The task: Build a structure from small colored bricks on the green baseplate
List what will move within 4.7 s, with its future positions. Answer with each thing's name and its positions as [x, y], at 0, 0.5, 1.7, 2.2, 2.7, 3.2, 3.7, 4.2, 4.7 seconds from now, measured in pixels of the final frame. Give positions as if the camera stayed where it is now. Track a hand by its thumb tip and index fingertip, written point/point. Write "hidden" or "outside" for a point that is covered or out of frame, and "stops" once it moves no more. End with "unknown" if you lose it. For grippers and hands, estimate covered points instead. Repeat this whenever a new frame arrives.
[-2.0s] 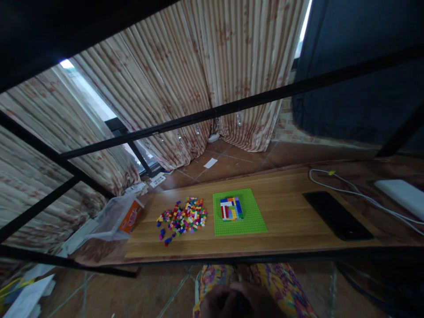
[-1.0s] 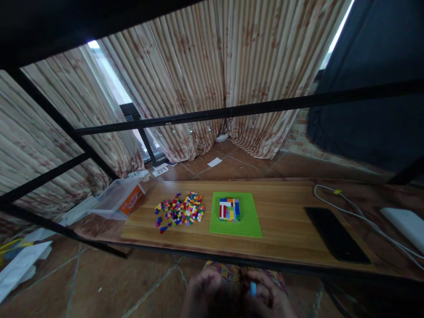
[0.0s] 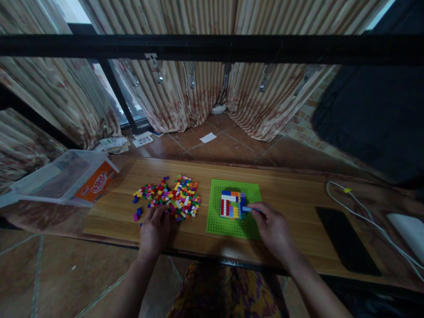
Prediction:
long light blue brick: [246, 209] [235, 203] [239, 202] [239, 203] [238, 202] stops
left hand: [168, 213]/[169, 208] [172, 212]/[172, 204] [233, 217]/[232, 202] [233, 216]/[232, 201] [233, 216]/[232, 201] [212, 241]/[213, 221] [161, 246]/[157, 230] [155, 213]/[136, 205] [168, 200]/[156, 190]
right hand: [253, 210]/[247, 209] [240, 206]/[235, 203] [245, 202]/[245, 201] [242, 200]/[243, 200] [241, 200]/[244, 200] [265, 212]/[262, 212] [233, 230]/[230, 227] [191, 211]/[187, 203] [188, 204]/[185, 200]

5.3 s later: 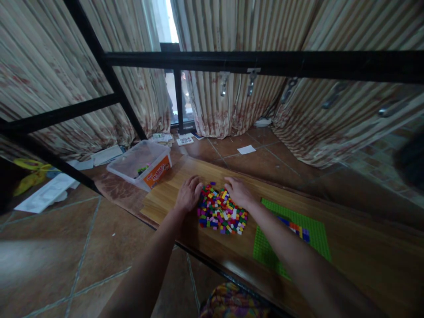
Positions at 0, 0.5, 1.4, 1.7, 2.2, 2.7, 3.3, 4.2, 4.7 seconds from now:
small yellow brick: hidden hidden hidden [237, 214] [268, 275] outside outside outside hidden
small light blue brick: hidden hidden hidden [245, 212] [283, 278] outside hidden hidden hidden
left hand: [201, 184]/[200, 179] [211, 193]/[213, 186] [191, 184]/[193, 180] [209, 206]/[206, 196] [290, 289]/[283, 278] outside outside outside [241, 285]/[232, 287]
right hand: [227, 185]/[222, 180] [224, 188]/[216, 187] [222, 195]/[217, 192] [246, 217]/[241, 207] [295, 291]/[294, 273] outside outside outside [251, 232]/[245, 228]

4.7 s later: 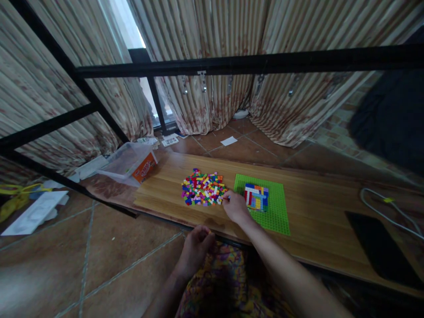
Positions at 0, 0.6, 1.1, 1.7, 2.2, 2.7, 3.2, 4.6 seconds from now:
small white brick: hidden hidden hidden [209, 195] [210, 197] [209, 200] [202, 204] [268, 198]
left hand: [216, 232]/[212, 237] [211, 208]/[212, 201] [209, 208]/[211, 202] [212, 196]/[212, 198] [214, 198]/[213, 201] [213, 200]/[212, 204] [204, 204]/[205, 208] [242, 208]/[238, 198]
right hand: [226, 200]/[222, 198] [223, 196]/[220, 188] [216, 193]/[214, 188] [211, 195]/[211, 191] [218, 193]/[217, 196] [211, 198]/[213, 204] [214, 187]/[212, 187] [269, 202]/[266, 195]

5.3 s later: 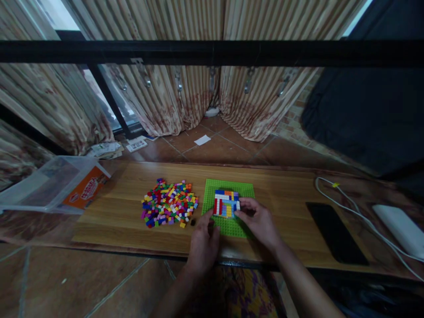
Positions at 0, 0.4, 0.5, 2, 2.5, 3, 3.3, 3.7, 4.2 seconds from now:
small black brick: [193, 223] [193, 223] [193, 223] [193, 223] [193, 223] [193, 223] [193, 224] [209, 233] [236, 243]
left hand: [216, 228]/[214, 211] [215, 228]/[215, 212] [215, 228]/[215, 212] [216, 232]/[216, 214] [215, 232]/[217, 219] [195, 234]/[195, 224] [193, 227]/[194, 222] [212, 233]/[212, 233] [236, 240]/[236, 248]
right hand: [236, 211]/[237, 202] [242, 206]/[239, 202] [242, 204]/[239, 202] [251, 209]/[247, 211] [243, 238]/[240, 230] [250, 234]/[245, 228] [250, 234]/[247, 227] [252, 239]/[247, 231] [238, 251]/[235, 239]

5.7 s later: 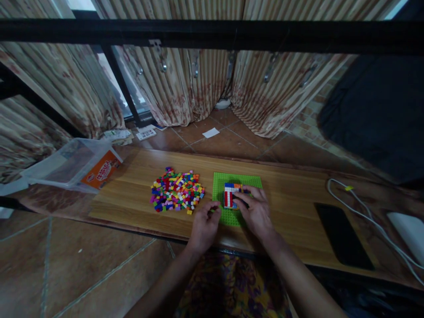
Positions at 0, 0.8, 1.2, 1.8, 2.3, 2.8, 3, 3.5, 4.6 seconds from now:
left hand: [220, 209]/[221, 205] [220, 210]/[223, 200] [230, 211]/[234, 198] [231, 212]/[234, 198] [157, 206]/[162, 201] [173, 210]/[177, 205] [168, 209]/[173, 202] [170, 206]/[173, 203] [229, 233]/[234, 240]
right hand: [236, 200]/[232, 195] [239, 205]/[233, 200] [239, 205]/[234, 199] [239, 207]/[235, 201] [250, 226]/[246, 219] [244, 232]/[241, 224] [243, 232]/[241, 224] [243, 233]/[240, 225] [230, 239]/[224, 231]

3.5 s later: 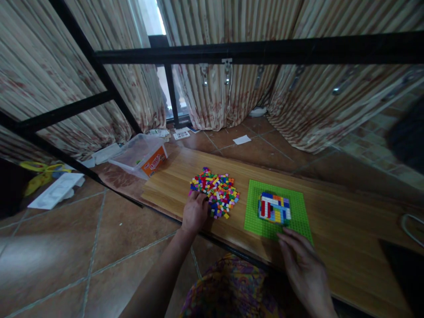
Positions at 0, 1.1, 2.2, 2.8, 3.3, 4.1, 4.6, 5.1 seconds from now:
small dark brick: [206, 200] hidden [282, 223] [274, 207] [276, 209] hidden hidden hidden
left hand: [206, 202]/[209, 199] [271, 241]/[273, 250] [273, 225]/[269, 235] [260, 220]/[263, 207] [265, 219]/[273, 208] [266, 224]/[275, 212] [205, 217]/[206, 209] [213, 221]/[213, 207]
right hand: [282, 246]/[278, 238] [271, 248]/[264, 237] [285, 227]/[280, 222] [277, 210]/[275, 206] [278, 210]/[275, 205] [286, 217]/[279, 210] [260, 256]/[253, 247] [224, 220]/[218, 217]

